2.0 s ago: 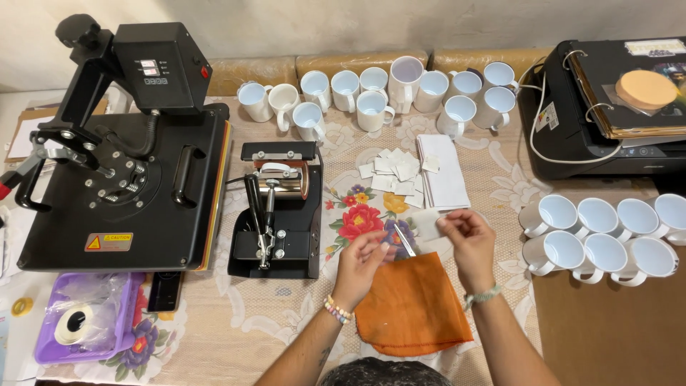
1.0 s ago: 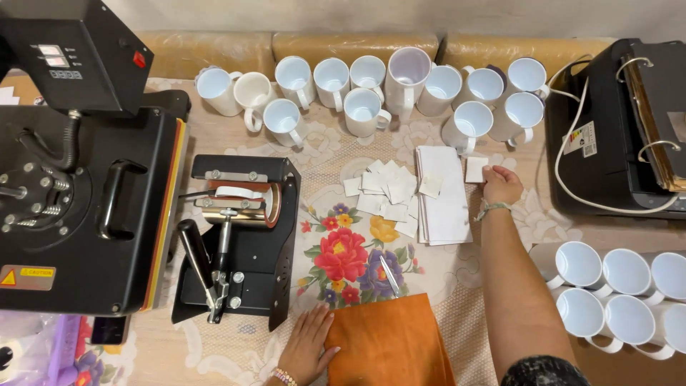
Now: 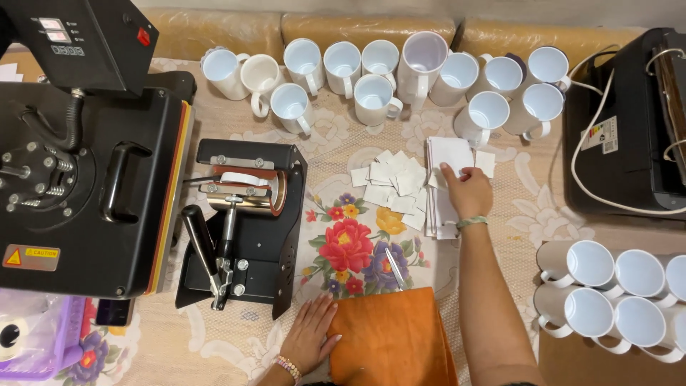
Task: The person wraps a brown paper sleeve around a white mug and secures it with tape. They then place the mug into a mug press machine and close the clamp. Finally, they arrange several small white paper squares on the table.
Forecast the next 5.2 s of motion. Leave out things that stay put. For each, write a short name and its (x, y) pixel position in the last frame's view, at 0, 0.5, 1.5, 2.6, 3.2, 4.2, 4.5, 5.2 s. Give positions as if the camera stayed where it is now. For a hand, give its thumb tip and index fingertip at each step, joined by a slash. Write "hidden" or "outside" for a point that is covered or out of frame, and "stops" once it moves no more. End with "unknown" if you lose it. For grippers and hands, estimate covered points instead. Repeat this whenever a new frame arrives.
small white paper square: (437, 178) (443, 173) (508, 163) (505, 169) stops
small white paper square: hidden hidden hidden (403, 183) (534, 174) (528, 170) stops
right hand: (443, 164)/(461, 174) (430, 175)/(454, 170) (503, 163)/(522, 156) (405, 186)/(407, 178) (539, 182)/(549, 171) (490, 188)/(495, 185) (484, 185)/(494, 178) (378, 190)/(385, 169)

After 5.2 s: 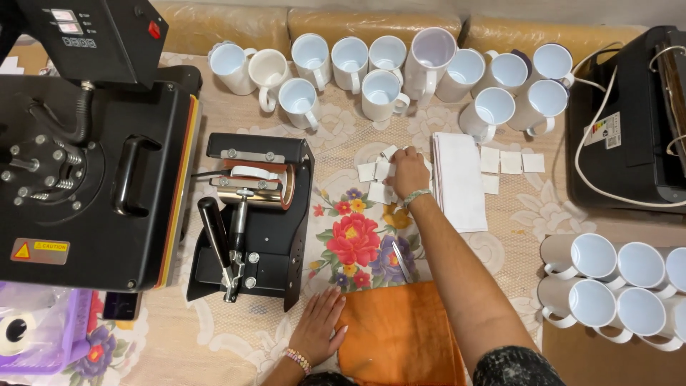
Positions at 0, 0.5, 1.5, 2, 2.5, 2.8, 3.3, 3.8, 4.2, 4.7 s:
small white paper square: hidden (433, 158) (508, 183) stops
small white paper square: hidden (380, 192) (380, 192) (382, 194) (384, 197) (385, 198) (537, 185) stops
left hand: (346, 326)/(344, 298) (345, 326)/(344, 298) (346, 325)/(345, 297) (346, 327)/(345, 299) (347, 327)/(346, 299) (346, 327)/(344, 299) (347, 325)/(346, 296) (354, 324)/(347, 299) (396, 181)/(396, 178) (401, 161)/(397, 149)
right hand: (385, 181)/(393, 161) (437, 163)/(441, 155) (510, 185)/(518, 185) (380, 200)/(382, 185) (384, 196)/(381, 188) (392, 199)/(390, 189) (543, 187)/(549, 184) (533, 182)/(541, 174) (423, 166)/(423, 157) (418, 172)/(421, 161)

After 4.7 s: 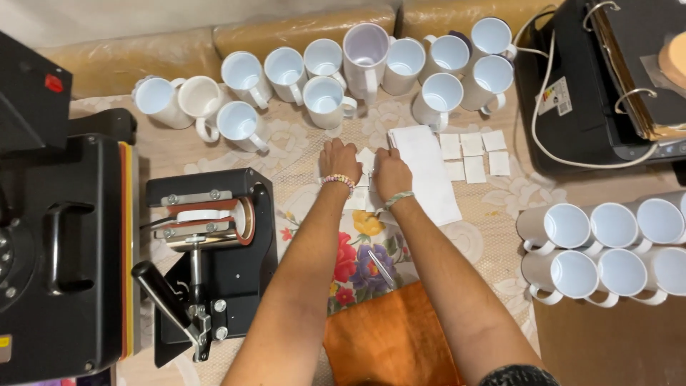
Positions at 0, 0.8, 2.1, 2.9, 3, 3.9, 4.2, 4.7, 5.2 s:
small white paper square: hidden hidden (442, 158) (472, 140) stops
small white paper square: hidden hidden (352, 160) (352, 160) (352, 160) (347, 157) (453, 139) (494, 141) (493, 143)
left hand: (360, 164)/(353, 153) (363, 166)/(359, 155) (418, 170)/(411, 152) (340, 204)/(326, 192) (346, 208)/(333, 199) (354, 203)/(336, 202) stops
right hand: (379, 172)/(380, 161) (463, 146)/(475, 139) (449, 162)/(453, 159) (462, 149)/(475, 134) (419, 161)/(417, 152) (350, 160)/(357, 154) (460, 142)/(470, 139) (495, 144)/(501, 146) (429, 178)/(430, 171)

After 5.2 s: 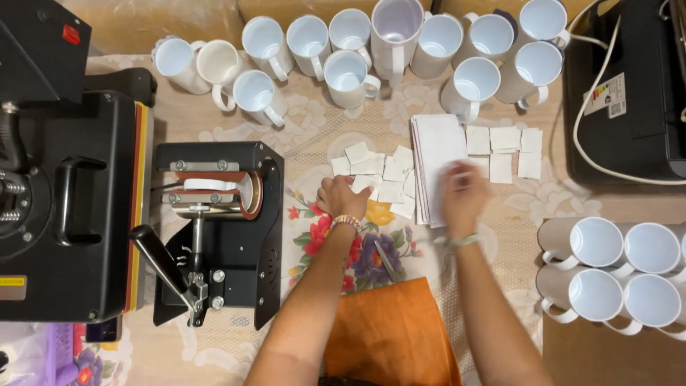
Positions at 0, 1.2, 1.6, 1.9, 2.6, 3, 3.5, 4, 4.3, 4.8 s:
small white paper square: (358, 152) (358, 152) (358, 152) (358, 152) (349, 147) (424, 142) (504, 162) stops
left hand: (371, 190)/(351, 185) (381, 207)/(376, 196) (350, 203)/(348, 196) (346, 174)/(327, 172) (343, 176)/(328, 165) (342, 177)/(327, 166) (341, 175)/(327, 165) (339, 173)/(333, 158) (338, 175)/(329, 163) (336, 175)/(333, 164)
right hand: (452, 172)/(455, 165) (489, 168)/(499, 169) (482, 174)/(495, 167) (366, 159)/(378, 149) (356, 158)/(361, 152) (427, 154)/(434, 150) (503, 169)/(513, 177) (383, 181)/(386, 167) (364, 174)/(369, 151) (352, 170)/(359, 166)

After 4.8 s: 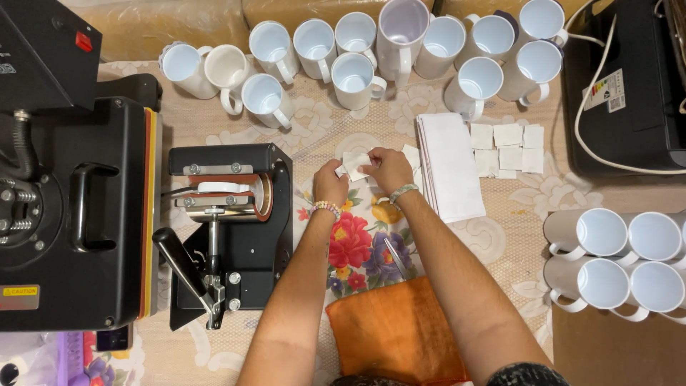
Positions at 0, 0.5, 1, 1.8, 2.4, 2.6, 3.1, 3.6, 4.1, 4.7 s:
small white paper square: (356, 164) (482, 152) (529, 167) (489, 149) (485, 145) stops
small white paper square: (341, 170) (349, 169) (350, 170) (350, 171) (384, 175) (421, 183) (520, 149) (512, 139) stops
left hand: (346, 176)/(342, 165) (347, 178)/(344, 170) (347, 180)/(344, 171) (347, 181)/(345, 172) (391, 187)/(382, 176) (423, 195)/(416, 181) (389, 203)/(385, 192) (375, 172)/(380, 158) (376, 170)/(373, 151) (376, 168)/(372, 157)
right hand: (362, 171)/(369, 167) (491, 160)/(489, 167) (536, 170)/(529, 181) (498, 152)/(501, 158) (415, 190)/(422, 181) (426, 195)/(430, 190) (516, 155)/(520, 160) (413, 178)/(410, 170) (406, 175)/(409, 160) (502, 150)/(517, 147)

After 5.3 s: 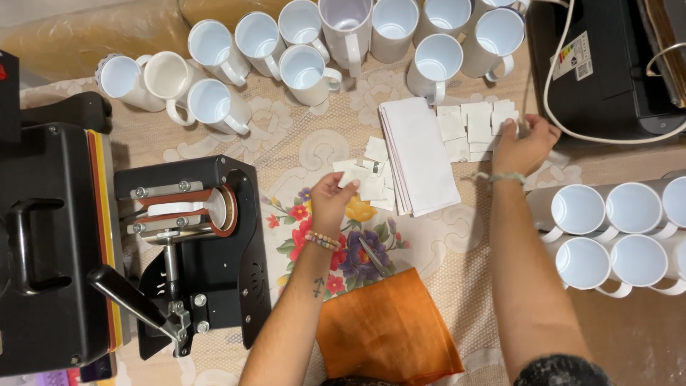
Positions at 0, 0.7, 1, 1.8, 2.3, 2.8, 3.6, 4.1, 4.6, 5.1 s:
small white paper square: (355, 178) (467, 182) (462, 174) stops
small white paper square: (344, 167) (344, 167) (344, 167) (367, 188) (491, 173) stops
small white paper square: hidden hidden hidden hidden hidden hidden (393, 205) (516, 164) (506, 158) (507, 164)
left hand: (358, 184)/(350, 175) (404, 203)/(400, 190) (346, 183)/(341, 168) (367, 194)/(357, 176) (375, 198)/(369, 184) (373, 202)/(361, 179) (398, 211)/(390, 197) (391, 213)/(389, 197) (375, 212)/(374, 200) (373, 179)/(357, 161)
right hand: (507, 121)/(525, 118) (470, 184)/(477, 179) (467, 177)/(473, 171) (371, 204)/(379, 193) (495, 177)/(504, 178) (446, 182)/(474, 168) (401, 211)/(403, 209) (524, 169)/(512, 172) (506, 170)/(535, 167) (377, 223)/(372, 218)

